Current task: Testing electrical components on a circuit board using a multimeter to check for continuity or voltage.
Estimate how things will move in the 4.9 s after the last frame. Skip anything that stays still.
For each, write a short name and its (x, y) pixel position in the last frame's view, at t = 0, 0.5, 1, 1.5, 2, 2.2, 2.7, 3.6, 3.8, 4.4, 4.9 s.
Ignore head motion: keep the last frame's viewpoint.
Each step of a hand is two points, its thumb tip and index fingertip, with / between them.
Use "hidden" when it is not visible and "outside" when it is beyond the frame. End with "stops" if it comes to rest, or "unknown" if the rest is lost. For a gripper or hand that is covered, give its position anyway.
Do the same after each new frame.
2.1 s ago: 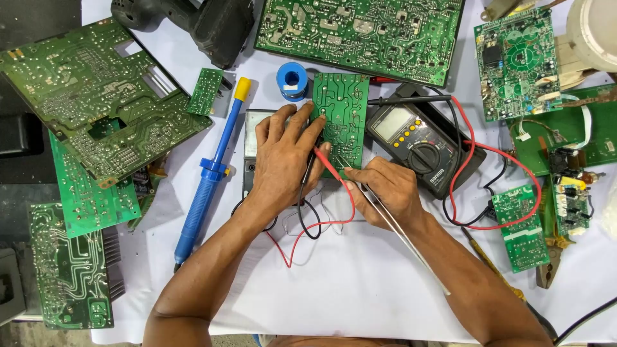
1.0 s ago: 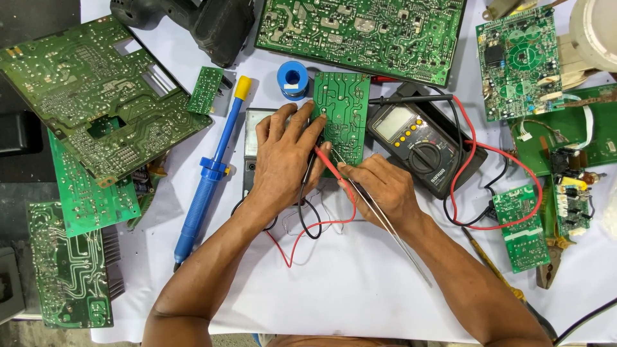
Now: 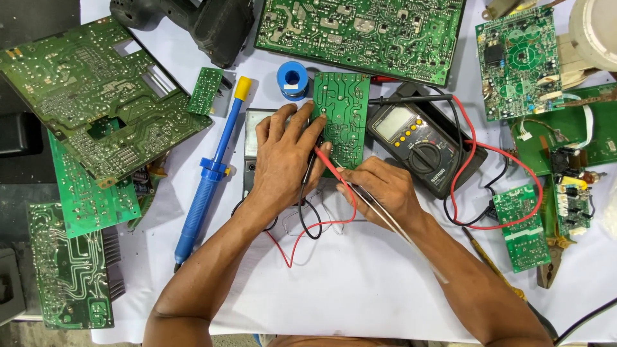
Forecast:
long metal tweezers: (390, 220) (387, 220) (383, 217) (384, 219) (385, 221) (384, 219) (391, 220) (380, 221) (378, 226) (382, 217) (382, 219)

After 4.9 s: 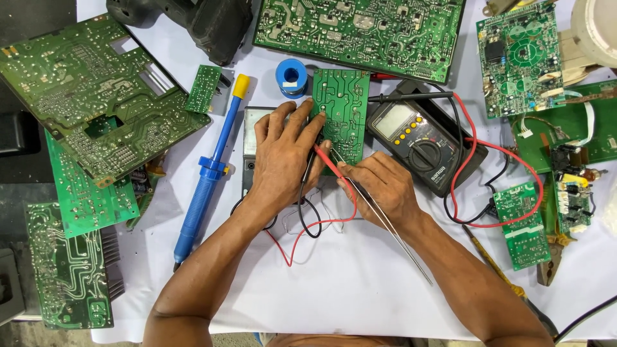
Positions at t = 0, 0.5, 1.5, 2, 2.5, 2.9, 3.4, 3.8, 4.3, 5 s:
long metal tweezers: (382, 217) (386, 222) (380, 228) (379, 228) (384, 232) (382, 229) (387, 223) (385, 219) (383, 219) (386, 224)
right hand: (341, 176)/(340, 172) (336, 184)/(338, 179) (333, 187)/(335, 184) (335, 182)/(338, 180) (337, 185)/(339, 185) (335, 183)/(338, 182) (339, 180)/(339, 179) stops

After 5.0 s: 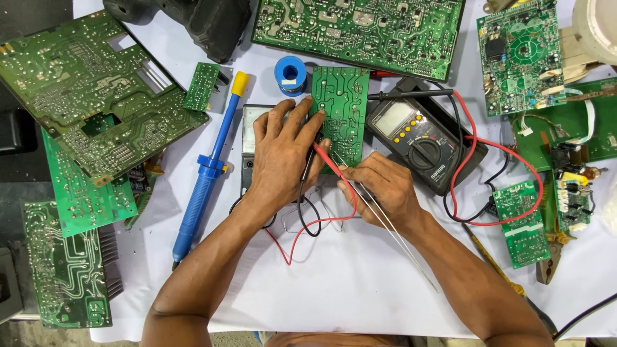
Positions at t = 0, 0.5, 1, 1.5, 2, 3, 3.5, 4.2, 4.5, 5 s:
long metal tweezers: (386, 223) (382, 215) (380, 217) (379, 218) (380, 219) (377, 231) (378, 227) (380, 218) (375, 222) (381, 221)

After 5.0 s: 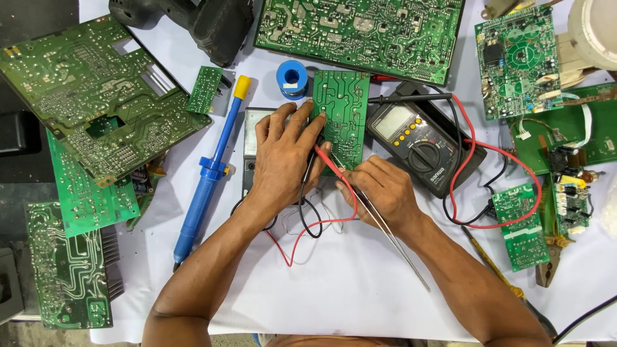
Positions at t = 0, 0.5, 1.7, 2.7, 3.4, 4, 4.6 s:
long metal tweezers: (381, 223) (385, 224) (384, 232) (376, 228) (388, 236) (338, 232) (338, 232)
red test probe: (330, 164) (328, 163) (329, 163) (329, 163) (300, 155) (368, 209) (371, 172)
black test probe: (310, 163) (310, 162) (310, 162) (310, 163) (279, 150) (333, 199) (305, 159)
left hand: (328, 143)/(325, 117) (328, 144)/(324, 118) (329, 144)/(324, 118) (328, 143)/(324, 118) (303, 123)/(308, 111) (338, 166)/(347, 146) (330, 151)/(339, 127)
right hand: (340, 179)/(342, 179) (344, 181)/(346, 180) (343, 183)/(348, 186) (343, 178)/(348, 182) (340, 197)/(339, 191) (348, 203)/(345, 186) (353, 164)/(356, 158)

